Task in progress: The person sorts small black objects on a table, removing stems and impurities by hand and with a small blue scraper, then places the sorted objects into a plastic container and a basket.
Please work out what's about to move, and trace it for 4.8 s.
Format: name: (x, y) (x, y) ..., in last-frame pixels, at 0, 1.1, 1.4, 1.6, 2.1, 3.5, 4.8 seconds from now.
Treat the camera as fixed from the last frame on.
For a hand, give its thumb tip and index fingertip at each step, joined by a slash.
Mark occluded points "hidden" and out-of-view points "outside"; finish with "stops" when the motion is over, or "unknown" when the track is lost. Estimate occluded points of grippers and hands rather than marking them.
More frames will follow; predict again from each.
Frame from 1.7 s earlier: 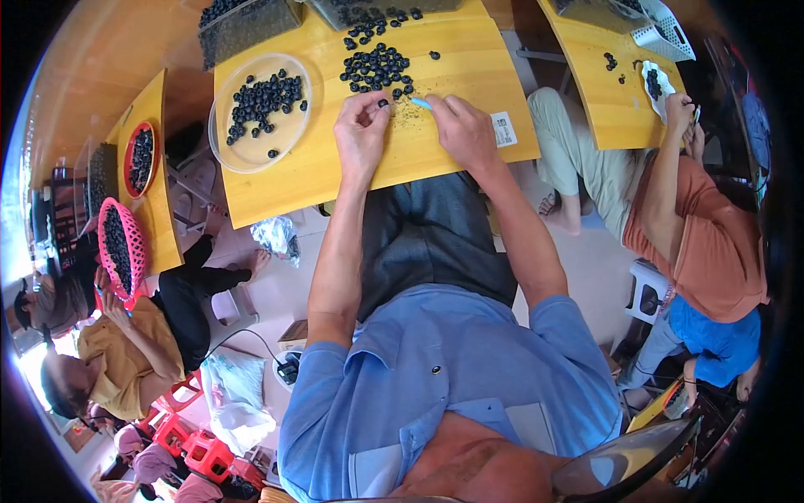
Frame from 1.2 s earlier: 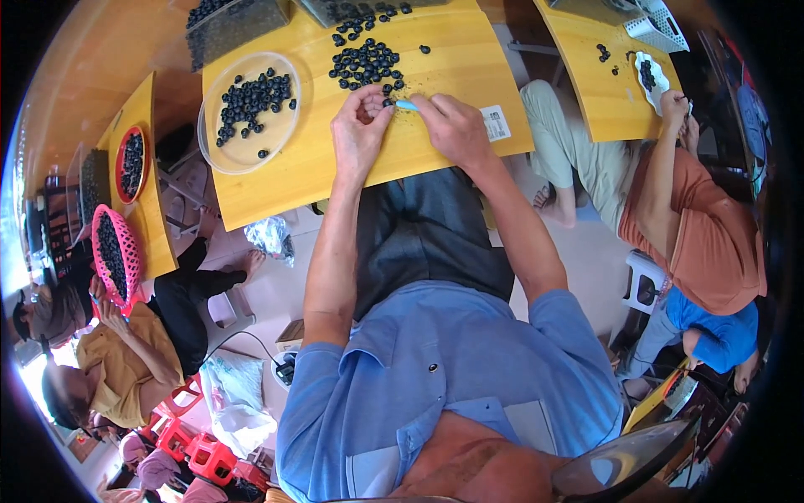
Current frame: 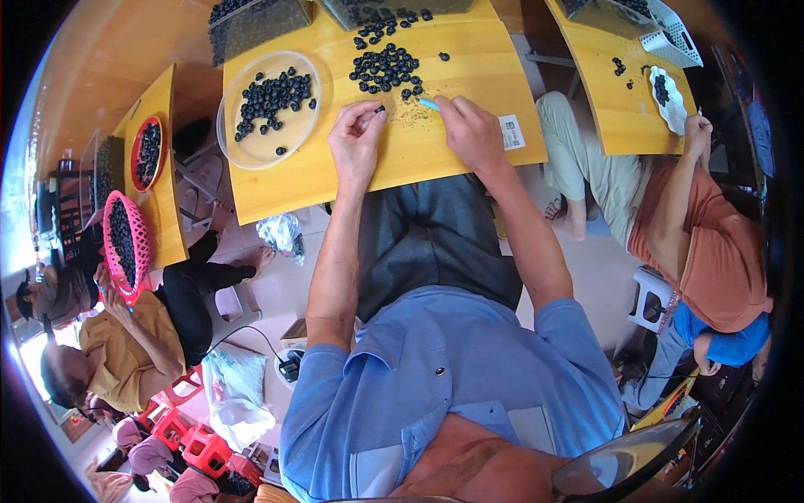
small black bean: (379, 109) (401, 112) (403, 113) (405, 112) (397, 109) hidden hidden
small black bean: hidden hidden hidden hidden hidden (367, 101) (407, 110)
left hand: (383, 115)/(377, 104) (405, 118)/(396, 102) (408, 118)/(398, 101) (409, 119)/(398, 101) (401, 116)/(393, 106) (375, 103)/(366, 97) (411, 116)/(401, 96)

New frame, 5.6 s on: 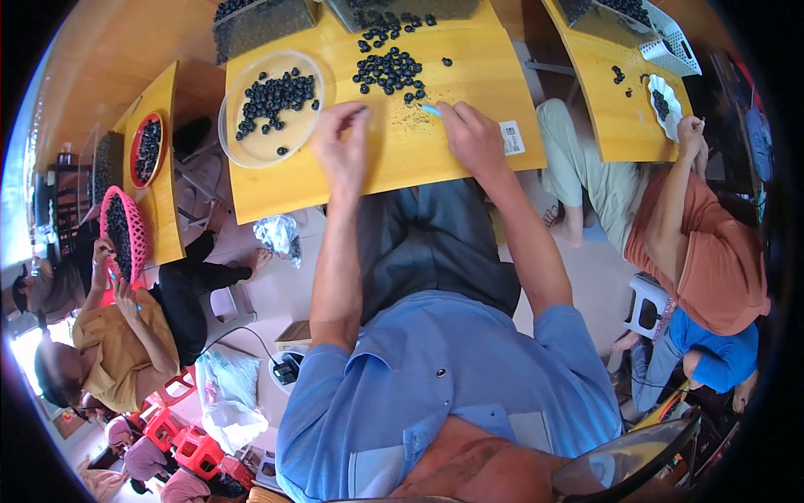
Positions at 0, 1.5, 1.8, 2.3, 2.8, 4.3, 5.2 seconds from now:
small black bean: hidden (369, 103) (376, 104) (409, 113) (407, 113) hidden hidden
left hand: (364, 114)/(358, 106) (372, 106)/(364, 98) (378, 109)/(374, 101) (410, 119)/(399, 105) (411, 118)/(399, 114) (393, 97)/(390, 86) (410, 113)/(401, 103)

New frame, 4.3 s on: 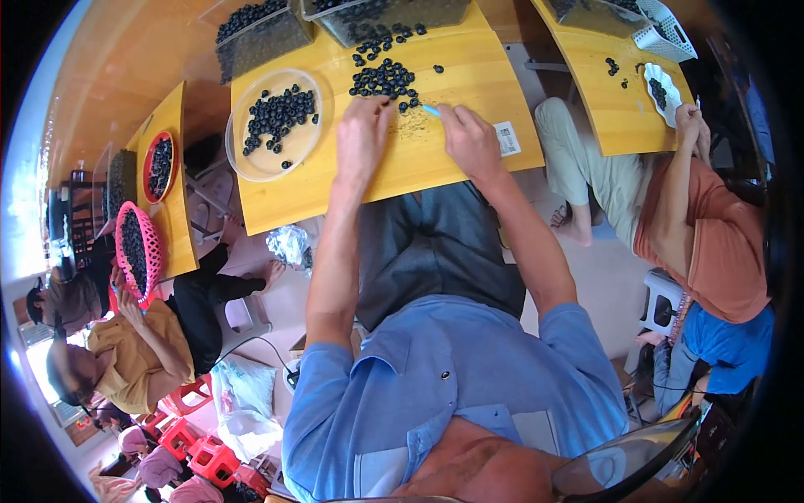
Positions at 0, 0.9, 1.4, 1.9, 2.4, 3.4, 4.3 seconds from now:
small blue scraper: (432, 111) (424, 120) (425, 118) (427, 116) (432, 112) (440, 105) (421, 126)
small black bean: (403, 107) (405, 118) (407, 120) (405, 120) (287, 125) (304, 136) (304, 136)
small black bean: (413, 102) (413, 102) (413, 102) (413, 102) (413, 102) (413, 105) (406, 124)
left hand: (388, 108)/(385, 98) (407, 122)/(398, 113) (410, 125)/(398, 113) (409, 126)/(395, 114) (292, 125)/(285, 115) (417, 112)/(413, 99) (410, 130)/(401, 111)

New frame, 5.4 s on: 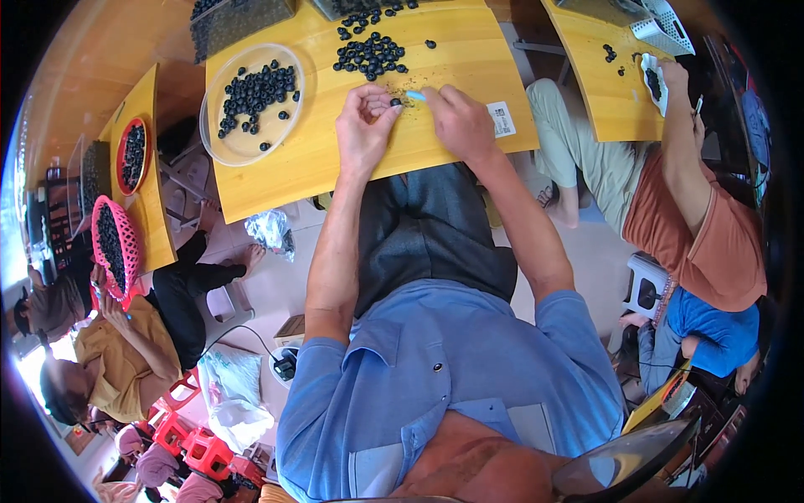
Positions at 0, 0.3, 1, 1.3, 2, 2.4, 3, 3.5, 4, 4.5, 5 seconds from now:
small black bean: (396, 102) (370, 98) hidden hidden hidden hidden hidden hidden hidden hidden hidden
small black bean: hidden hidden (371, 78) (375, 86) (378, 92) (395, 99) (397, 101) (393, 98) (395, 100) (396, 100) (311, 101)
left hand: (398, 106)/(384, 91) (368, 104)/(360, 91) (365, 84)/(369, 73) (369, 88)/(370, 78) (379, 96)/(381, 83) (399, 104)/(392, 94) (399, 106)/(387, 89) (396, 103)/(379, 87) (397, 105)/(383, 89) (395, 106)/(379, 93) (316, 108)/(313, 96)

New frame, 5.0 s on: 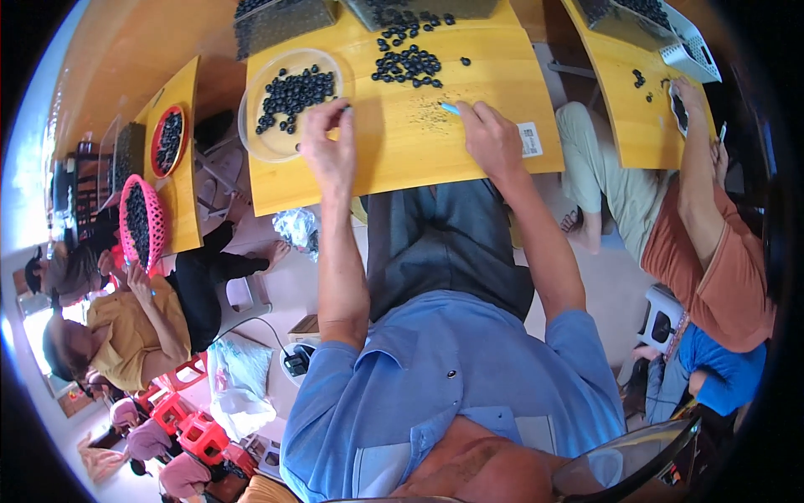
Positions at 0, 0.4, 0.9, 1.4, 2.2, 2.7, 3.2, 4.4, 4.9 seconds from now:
small black bean: hidden hidden (412, 93) (414, 105) (424, 114) (422, 111) (424, 113) (331, 101) hidden
left hand: (350, 115)/(348, 104) (382, 97)/(391, 81) (413, 96)/(408, 87) (417, 110)/(411, 101) (428, 119)/(420, 101) (424, 116)/(412, 97) (428, 118)/(417, 100) (334, 110)/(329, 100) (423, 85)/(424, 73)

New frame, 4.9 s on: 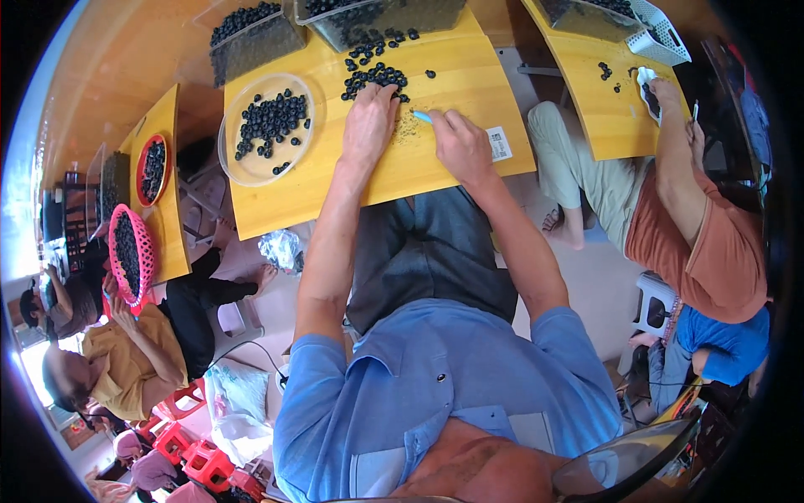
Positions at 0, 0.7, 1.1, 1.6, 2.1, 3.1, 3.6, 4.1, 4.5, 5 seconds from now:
small blue scraper: (422, 117) (422, 120) (413, 131) (413, 130) (417, 122) (417, 123) (418, 123) (417, 126) stops
small black bean: (396, 96) (396, 120) (396, 128) (399, 129) (395, 127) hidden hidden hidden hidden hidden
small black bean: hidden (405, 98) (405, 98) (405, 98) (405, 98) (403, 99) (377, 116) (385, 124) (395, 128) (395, 128)
left hand: (395, 100)/(395, 89) (398, 124)/(393, 118) (400, 131)/(391, 121) (401, 133)/(392, 121) (396, 132)/(386, 118) (402, 104)/(403, 95) (377, 118)/(376, 110) (388, 127)/(382, 121) (398, 132)/(390, 127) (398, 133)/(388, 125)

